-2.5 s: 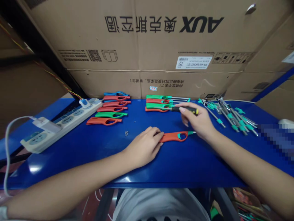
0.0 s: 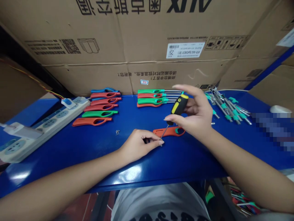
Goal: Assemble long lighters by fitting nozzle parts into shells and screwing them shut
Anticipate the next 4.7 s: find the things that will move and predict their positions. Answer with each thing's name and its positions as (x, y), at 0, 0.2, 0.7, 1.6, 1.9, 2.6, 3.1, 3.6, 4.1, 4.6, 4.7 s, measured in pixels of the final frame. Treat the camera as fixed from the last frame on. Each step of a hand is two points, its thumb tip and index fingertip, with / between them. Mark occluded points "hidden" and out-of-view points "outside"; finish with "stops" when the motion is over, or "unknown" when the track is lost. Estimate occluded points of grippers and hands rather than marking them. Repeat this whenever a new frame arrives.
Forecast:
orange long lighter: (176, 131) (176, 131) (173, 132) (167, 134) (167, 134) (171, 135) (172, 134) (173, 134) stops
black and yellow screwdriver: (177, 109) (170, 109) (172, 109) (164, 111) (157, 109) (163, 112) (167, 113) (160, 111) (161, 112) (161, 112) (165, 111)
left hand: (163, 143)/(164, 144) (164, 142)/(164, 143) (161, 140)/(161, 127) (159, 141)/(164, 134) stops
right hand: (163, 120)/(170, 92) (162, 121)/(163, 93) (161, 119)/(170, 94) (160, 122)/(159, 95) (159, 118)/(148, 96) (156, 122)/(153, 101) (158, 118)/(154, 100) (162, 111)/(152, 95) (164, 109)/(153, 98) (165, 109)/(154, 96) (161, 113)/(156, 98)

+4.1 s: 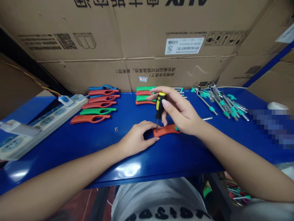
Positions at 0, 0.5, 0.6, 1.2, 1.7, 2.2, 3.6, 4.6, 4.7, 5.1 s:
black and yellow screwdriver: (159, 107) (159, 108) (163, 107) (161, 111) (160, 112) (158, 111) (159, 109) (160, 112) stops
right hand: (162, 104)/(151, 94) (163, 104)/(152, 91) (159, 109)/(154, 94) (162, 114)/(152, 98) (162, 114)/(151, 101) (164, 112)/(148, 100) (164, 106)/(150, 95) (160, 110)/(150, 103) (159, 113)/(151, 105) (154, 117)/(150, 105)

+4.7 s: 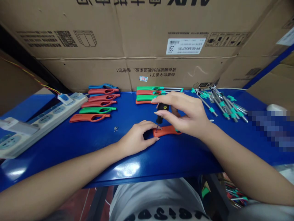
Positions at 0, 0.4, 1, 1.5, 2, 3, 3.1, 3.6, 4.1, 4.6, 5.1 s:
orange long lighter: (173, 130) (172, 132) (170, 131) (169, 131) (175, 128) (165, 130) (165, 128) (155, 83) (154, 86) stops
black and yellow screwdriver: (161, 112) (162, 114) (158, 110) (165, 114) (162, 110) (207, 90) (205, 91) (197, 95) (197, 93) (199, 93) (192, 99)
left hand: (159, 138)/(162, 130) (159, 138)/(162, 130) (160, 138)/(161, 131) (159, 138)/(162, 130) (159, 138)/(161, 132) (147, 134)/(154, 129) (147, 130)/(154, 126) (141, 88)/(145, 85) (143, 87)/(147, 85) stops
right hand: (159, 113)/(152, 104) (155, 117)/(150, 105) (162, 107)/(147, 95) (152, 116)/(153, 108) (157, 107)/(156, 104) (202, 90)/(200, 90) (200, 92)/(198, 92) (196, 97)/(194, 93) (195, 93)/(193, 91) (197, 94)/(195, 92) (191, 101)/(191, 97)

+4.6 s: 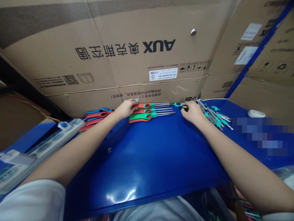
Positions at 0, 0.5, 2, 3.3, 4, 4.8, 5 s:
black and yellow screwdriver: (185, 107) (181, 113) (179, 113) (179, 113) (176, 115) (178, 117) (178, 117)
red lighter shell half: (97, 115) (97, 115) (97, 115) (103, 114) (117, 116) (139, 145) (140, 143)
left hand: (136, 108)/(139, 106) (136, 107)/(139, 105) (135, 107)/(137, 105) (104, 115)/(105, 114) (117, 121)/(117, 121) (135, 153)/(138, 136) (134, 152)/(140, 141)
right hand: (183, 108)/(181, 107) (180, 115)/(179, 111) (178, 116)/(178, 113) (176, 117)/(177, 107) (168, 115)/(163, 111) (159, 142)/(153, 138) (156, 145)/(155, 142)

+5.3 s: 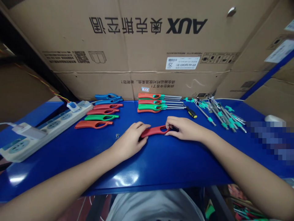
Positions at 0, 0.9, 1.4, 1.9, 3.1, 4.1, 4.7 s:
red lighter shell half: (155, 131) (158, 130) (163, 143) (162, 143) (161, 142) (160, 142) (158, 139)
red lighter shell half: hidden (158, 135) (159, 129) (159, 126) stops
left hand: (145, 137)/(152, 128) (151, 136)/(152, 126) (149, 134)/(150, 124) (159, 150)/(158, 140) (157, 147)/(158, 140) (156, 147)/(157, 140) (155, 145)/(154, 138)
right hand: (167, 134)/(169, 131) (169, 131)/(173, 130) (172, 138)/(180, 138) (170, 138)/(166, 137) (168, 142)/(163, 142) (167, 141)/(164, 142) (166, 138)/(164, 139)

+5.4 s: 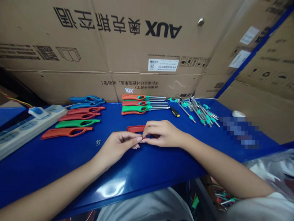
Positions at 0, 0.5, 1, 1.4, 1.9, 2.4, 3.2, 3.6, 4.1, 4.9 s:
metal nozzle tube with green collar: hidden hidden (194, 109) (176, 132) stops
small igniter with wire: hidden hidden hidden hidden hidden hidden hidden (184, 103) (178, 98) (151, 137)
left hand: (143, 139)/(143, 140) (141, 136)/(139, 136) (140, 137)/(139, 138) (136, 137)/(134, 138) (139, 137)/(135, 144) (140, 138)/(138, 143) stops
right hand: (144, 140)/(145, 137) (193, 112)/(195, 110) (182, 104)/(184, 103) (168, 135)/(170, 131) (185, 103)/(185, 99) (189, 96)/(184, 93) (184, 107)/(180, 102) (185, 105)/(183, 104) (177, 99)/(178, 98) (157, 130)/(157, 131)

